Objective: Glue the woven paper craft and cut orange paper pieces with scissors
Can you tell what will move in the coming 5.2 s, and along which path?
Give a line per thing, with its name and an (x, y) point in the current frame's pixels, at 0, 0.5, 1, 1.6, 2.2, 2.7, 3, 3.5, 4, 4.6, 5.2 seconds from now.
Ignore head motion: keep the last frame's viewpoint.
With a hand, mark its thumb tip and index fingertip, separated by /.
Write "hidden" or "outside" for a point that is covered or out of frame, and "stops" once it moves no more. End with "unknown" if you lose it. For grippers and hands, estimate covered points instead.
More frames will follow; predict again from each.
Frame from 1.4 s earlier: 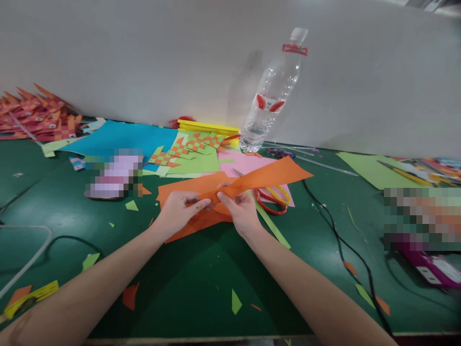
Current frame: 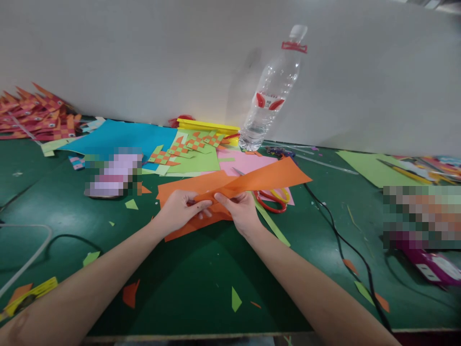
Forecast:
long orange paper strip: (244, 185) (244, 184) (244, 184) (240, 183) (236, 185) (235, 184) (236, 186) (236, 186) (237, 186) (235, 188) (227, 179)
left hand: (212, 202)/(209, 215) (213, 203)/(209, 214) (213, 205)/(210, 212) (213, 205)/(207, 213) (214, 204)/(192, 213) (213, 205)/(199, 215) (214, 205)/(196, 214) (215, 205)/(191, 209) (216, 207)/(193, 211) (216, 211)/(199, 218) (197, 183)/(196, 184)
right hand: (216, 195)/(216, 193) (216, 194)/(217, 191) (216, 195)/(216, 188) (218, 191)/(216, 193) (220, 190)/(220, 191) (225, 187)/(224, 188) (230, 182)/(229, 185) (231, 181)/(230, 184) (230, 182)/(232, 186) (262, 166)/(266, 180) (265, 165)/(265, 174)

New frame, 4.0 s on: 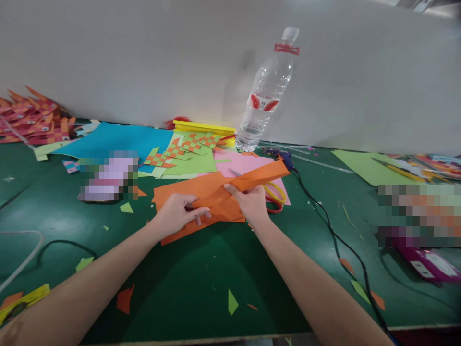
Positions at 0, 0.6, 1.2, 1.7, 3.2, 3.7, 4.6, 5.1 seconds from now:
long orange paper strip: (232, 187) (231, 189) (223, 180) (207, 204) (195, 207) (194, 207) (196, 210) (195, 212)
scissors with red and yellow handles: (271, 196) (271, 196) (271, 196) (271, 196) (252, 188) (263, 177) (250, 204) (245, 210)
left hand: (212, 209)/(189, 213) (212, 212)/(195, 220) (192, 185)/(191, 186) (200, 199)/(206, 196) (195, 203)/(210, 196) (197, 200)/(205, 192) (196, 200)/(208, 195) (188, 204)/(209, 202)
right hand: (225, 184)/(228, 187) (257, 166)/(261, 181) (260, 165)/(260, 175) (219, 190)/(225, 182) (258, 194)/(259, 185) (265, 187)/(273, 174) (260, 214)/(252, 198) (259, 217)/(247, 203)

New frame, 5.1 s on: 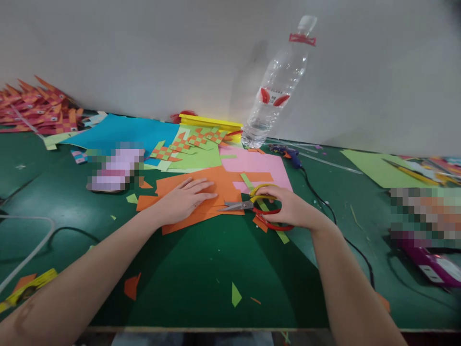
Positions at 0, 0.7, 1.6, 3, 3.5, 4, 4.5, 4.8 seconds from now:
scissors with red and yellow handles: (254, 206) (251, 208) (263, 198) (246, 203) (242, 203) (234, 206) (236, 207) (240, 208)
left hand: (194, 198)/(214, 197) (192, 198)/(215, 197) (203, 194)/(211, 185) (196, 197)/(214, 197) stops
right hand: (265, 215)/(253, 199) (260, 218)/(249, 202) (270, 212)/(264, 194) (255, 212)/(246, 197) (253, 210)/(242, 196) (244, 216)/(237, 202) (246, 219)/(240, 203) (250, 220)/(243, 203)

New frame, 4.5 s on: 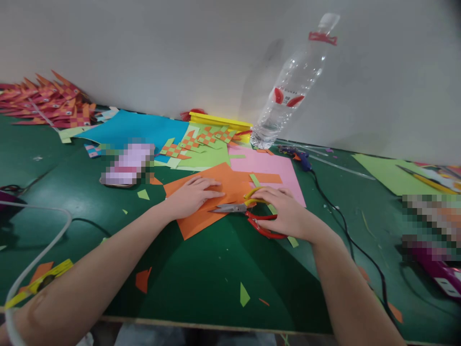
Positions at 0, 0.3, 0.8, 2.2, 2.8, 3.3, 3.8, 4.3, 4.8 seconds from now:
scissors with red and yellow handles: (247, 208) (251, 209) (249, 209) (245, 210) (250, 210) (249, 208) (259, 203) (245, 210) (243, 211)
right hand: (256, 220)/(249, 204) (259, 221)/(252, 204) (256, 222)/(250, 204) (254, 221)/(247, 204) (258, 222)/(252, 206) (260, 221)/(253, 203) (268, 216)/(260, 198) (257, 221)/(248, 203) (255, 221)/(246, 205)

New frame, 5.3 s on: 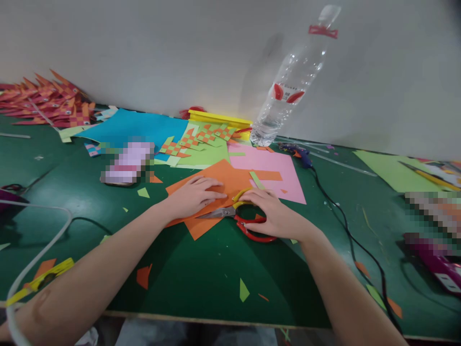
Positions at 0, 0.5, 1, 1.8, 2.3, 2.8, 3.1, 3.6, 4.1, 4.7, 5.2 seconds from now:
long orange paper strip: (205, 209) (204, 209) (204, 211) (208, 204) (208, 204) (208, 204) (208, 205) (208, 205) (207, 206) (207, 206) (211, 199)
scissors with red and yellow handles: (235, 211) (229, 217) (228, 219) (237, 210) (232, 208) (230, 212) (225, 216) (222, 216) (217, 218) (216, 223) (279, 167)
wide orange paper sheet: (212, 195) (212, 195) (212, 195) (220, 190) stops
left hand: (211, 197)/(225, 198) (213, 197)/(224, 198) (213, 197)/(224, 197) (210, 195)/(224, 195) (205, 192)/(223, 195) (204, 191)/(223, 195) (204, 191)/(223, 195) (208, 192)/(223, 195) (208, 195)/(223, 194) (207, 192)/(222, 194) (203, 180)/(211, 177)
right hand: (246, 225)/(238, 206) (240, 232)/(233, 210) (241, 231)/(233, 211) (249, 223)/(242, 205) (243, 220)/(235, 201) (243, 222)/(235, 204) (239, 229)/(232, 207) (236, 226)/(228, 209) (232, 229)/(223, 211) (230, 230)/(220, 216) (281, 180)/(288, 168)

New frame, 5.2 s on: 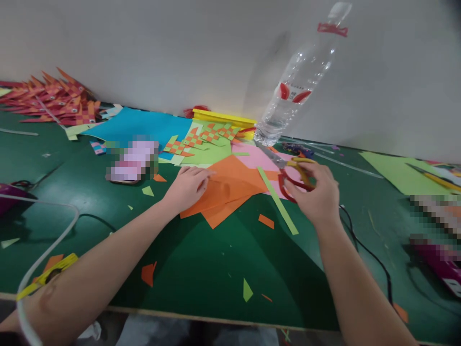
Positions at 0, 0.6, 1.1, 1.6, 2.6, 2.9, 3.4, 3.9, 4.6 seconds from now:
long orange paper strip: (215, 198) (222, 191) (224, 185) (223, 190) (195, 185) (203, 183) (209, 171) (211, 175) (220, 179)
scissors with red and yellow handles: (285, 168) (287, 181) (295, 189) stops
left hand: (207, 180)/(215, 177) (223, 200)/(217, 193) (198, 187)/(202, 197) (210, 197)/(201, 198) (188, 155)/(186, 162) (177, 150)/(175, 151) (167, 150)/(165, 149) (176, 149)/(174, 149) (204, 165)/(204, 164)
right hand: (286, 181)/(294, 169) (286, 185)/(290, 171) (256, 196)/(249, 184) (257, 195)/(250, 188) (250, 200)/(246, 185) (245, 207)/(242, 195) (264, 192)/(262, 187) (269, 189)/(268, 190) (228, 187)/(228, 186)

